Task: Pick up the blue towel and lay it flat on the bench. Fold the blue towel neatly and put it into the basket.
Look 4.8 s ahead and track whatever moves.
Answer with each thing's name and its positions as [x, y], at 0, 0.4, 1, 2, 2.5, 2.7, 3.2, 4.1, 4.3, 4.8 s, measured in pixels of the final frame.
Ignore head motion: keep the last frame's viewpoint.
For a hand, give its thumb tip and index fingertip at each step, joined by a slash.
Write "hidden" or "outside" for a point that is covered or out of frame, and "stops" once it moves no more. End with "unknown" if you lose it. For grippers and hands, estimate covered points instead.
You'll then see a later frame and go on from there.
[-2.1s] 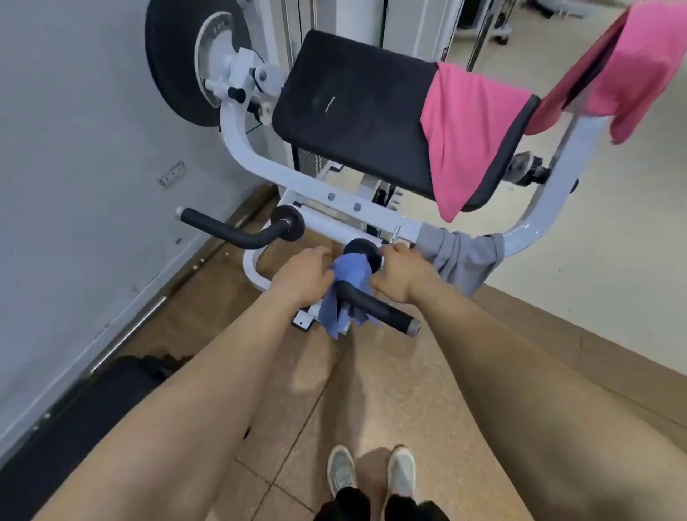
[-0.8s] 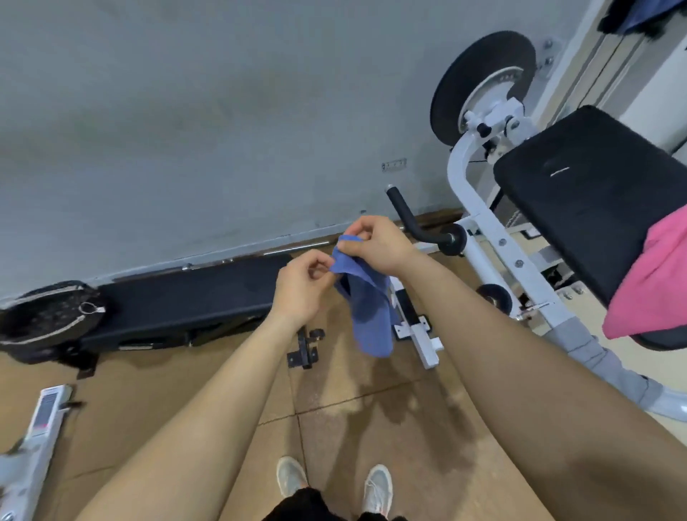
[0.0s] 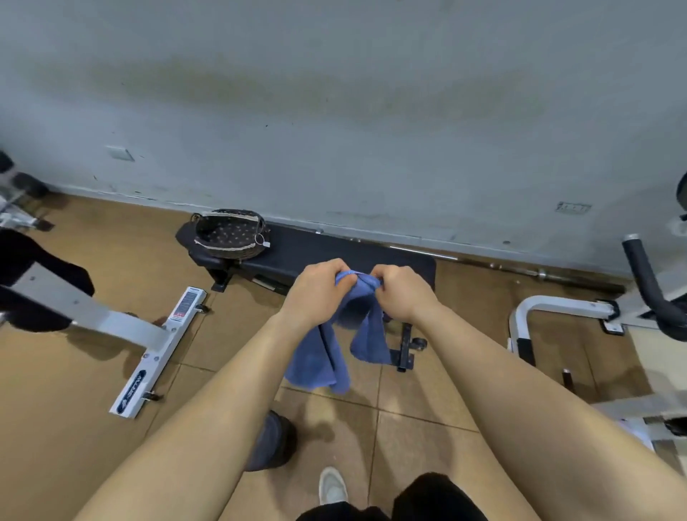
blue towel: [338, 328] [329, 296] [347, 219] [312, 244] [339, 266] [341, 272] [339, 268] [339, 267] [338, 267] [324, 262]
left hand: [350, 276]/[347, 285] [311, 276]/[315, 276] [308, 206]/[311, 206] [287, 214]/[289, 219] [325, 229]/[323, 231] [326, 231]/[321, 233] [296, 246]/[302, 238] [302, 251]/[299, 239] [301, 250]/[298, 238] [373, 268]/[375, 255]
right hand: [384, 289]/[373, 291] [358, 255]/[347, 261] [384, 186]/[384, 191] [358, 223]/[364, 229] [379, 240]/[383, 242] [379, 241]/[385, 243] [328, 253]/[333, 248] [308, 263]/[315, 250] [310, 265]/[317, 253] [392, 271]/[400, 268]

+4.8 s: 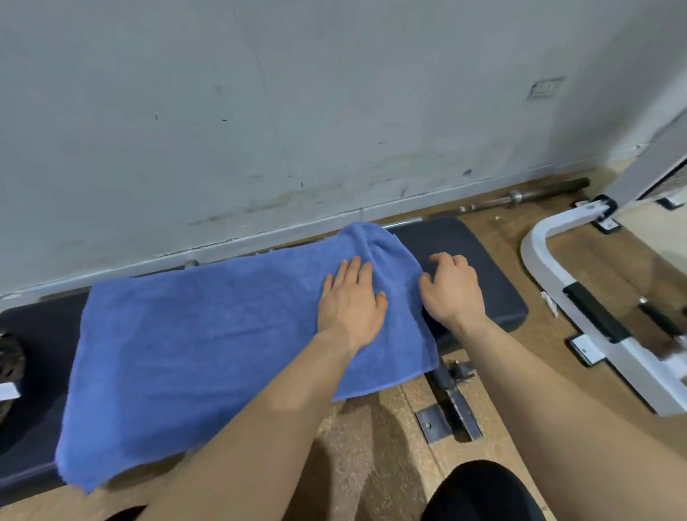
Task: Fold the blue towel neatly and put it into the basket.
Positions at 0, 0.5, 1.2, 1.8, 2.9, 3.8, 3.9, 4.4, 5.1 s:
blue towel: [247, 338] [271, 328] [273, 330] [293, 315] [333, 302] [286, 323] [284, 344] [284, 344] [270, 340]
left hand: [379, 289]/[363, 259] [397, 294]/[382, 258] [417, 310]/[384, 263] [407, 240]/[406, 232] [416, 207]/[417, 199] [382, 252]/[375, 217] [339, 294]/[331, 256] [127, 432]/[102, 394] [102, 311]/[109, 291]
right hand: [427, 275]/[432, 261] [450, 250]/[440, 234] [459, 290]/[471, 266] [441, 283]/[443, 263] [429, 280]/[439, 249] [421, 284]/[446, 255] [412, 290]/[433, 259] [174, 443]/[176, 379] [119, 471]/[83, 443]

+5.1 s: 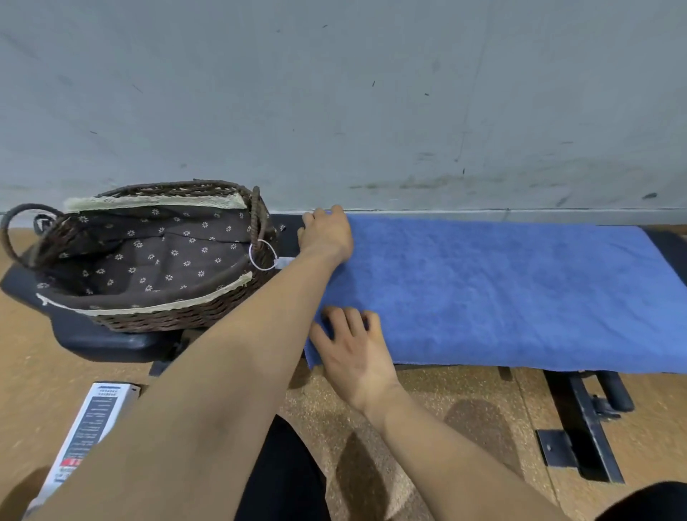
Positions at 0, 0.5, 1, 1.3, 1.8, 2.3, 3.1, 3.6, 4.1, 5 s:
blue towel: [499, 292] [525, 295] [576, 292] [583, 295] [592, 300] [558, 306] [612, 311] [610, 312] [621, 313] outside
left hand: [333, 232]/[335, 219] [331, 230]/[324, 204] [421, 200]/[425, 194] [529, 167]/[539, 157] [660, 179]/[669, 179] [624, 219]/[620, 224] outside outside outside [577, 285]/[551, 282]
right hand: [333, 360]/[322, 327] [397, 337]/[395, 323] [565, 333]/[554, 326] [674, 322]/[660, 319] outside outside outside outside outside outside

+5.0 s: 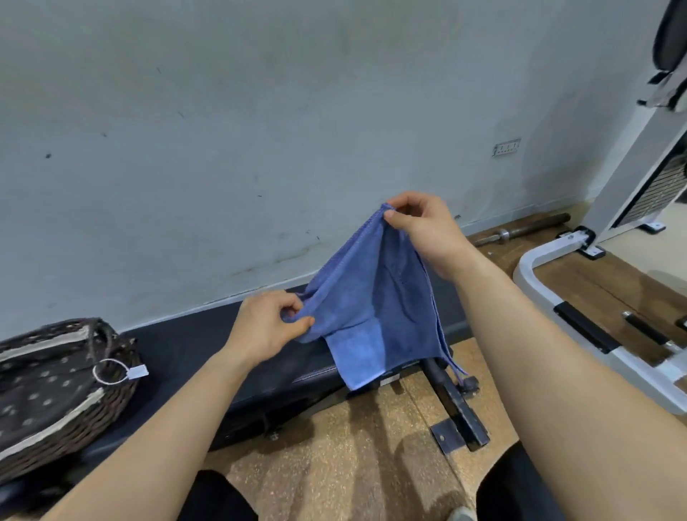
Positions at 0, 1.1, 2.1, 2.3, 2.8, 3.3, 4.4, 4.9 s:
blue towel: [376, 301] [298, 350] [304, 310] [305, 318] [305, 323] [308, 323] [304, 325] [283, 322]
left hand: [312, 320]/[298, 323] [184, 280]/[178, 271] [232, 291]/[235, 288] [236, 327]/[237, 322] [243, 365]/[242, 360] [290, 317]/[292, 304] [253, 328]/[234, 334] [240, 297]/[234, 298]
right hand: [384, 216]/[381, 214] [372, 247]/[371, 250] [367, 264]/[357, 262] [373, 290]/[367, 295] [375, 327]/[375, 324] [325, 308]/[322, 293] [312, 341]/[304, 319] [283, 350]/[282, 325]

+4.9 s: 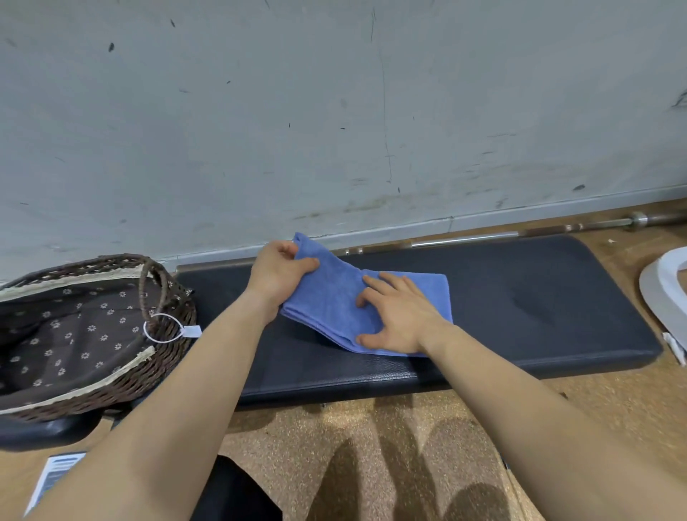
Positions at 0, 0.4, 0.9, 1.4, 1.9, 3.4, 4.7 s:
blue towel: [363, 304] [372, 311] [392, 314] [393, 313] [393, 316] [367, 305] [365, 302]
left hand: [315, 263]/[308, 263] [360, 259]/[348, 251] [424, 305]/[417, 306] [390, 301]/[386, 268] [389, 309]/[379, 271] [346, 280]/[355, 263] [332, 289]/[324, 273]
right hand: [359, 338]/[359, 304] [408, 307]/[409, 296] [427, 344]/[433, 315] [400, 314]/[406, 275] [398, 322]/[407, 282] [370, 355]/[359, 315] [401, 299]/[398, 283]

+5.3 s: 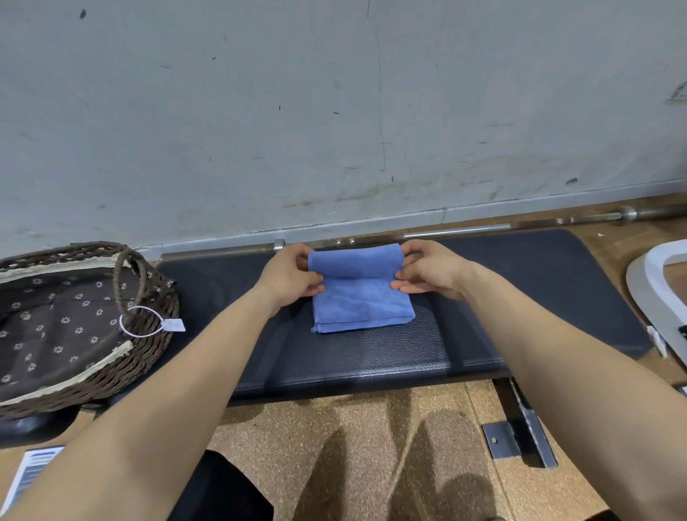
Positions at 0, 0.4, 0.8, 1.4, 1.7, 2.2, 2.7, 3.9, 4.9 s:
blue towel: [360, 288] [362, 298] [364, 304] [378, 308] [368, 306] [368, 312] [337, 375] outside outside
left hand: [316, 281]/[317, 266] [313, 307]/[322, 293] [341, 284]/[326, 309] [368, 285]/[363, 264] [352, 277]/[350, 257] [354, 292]/[354, 291] [321, 370]/[304, 352] outside outside
right hand: [401, 278]/[393, 263] [412, 291]/[403, 286] [384, 305]/[404, 300] [380, 273]/[379, 265] [369, 270]/[365, 255] [366, 288]/[370, 290] [349, 379]/[349, 340] [1, 306]/outside outside

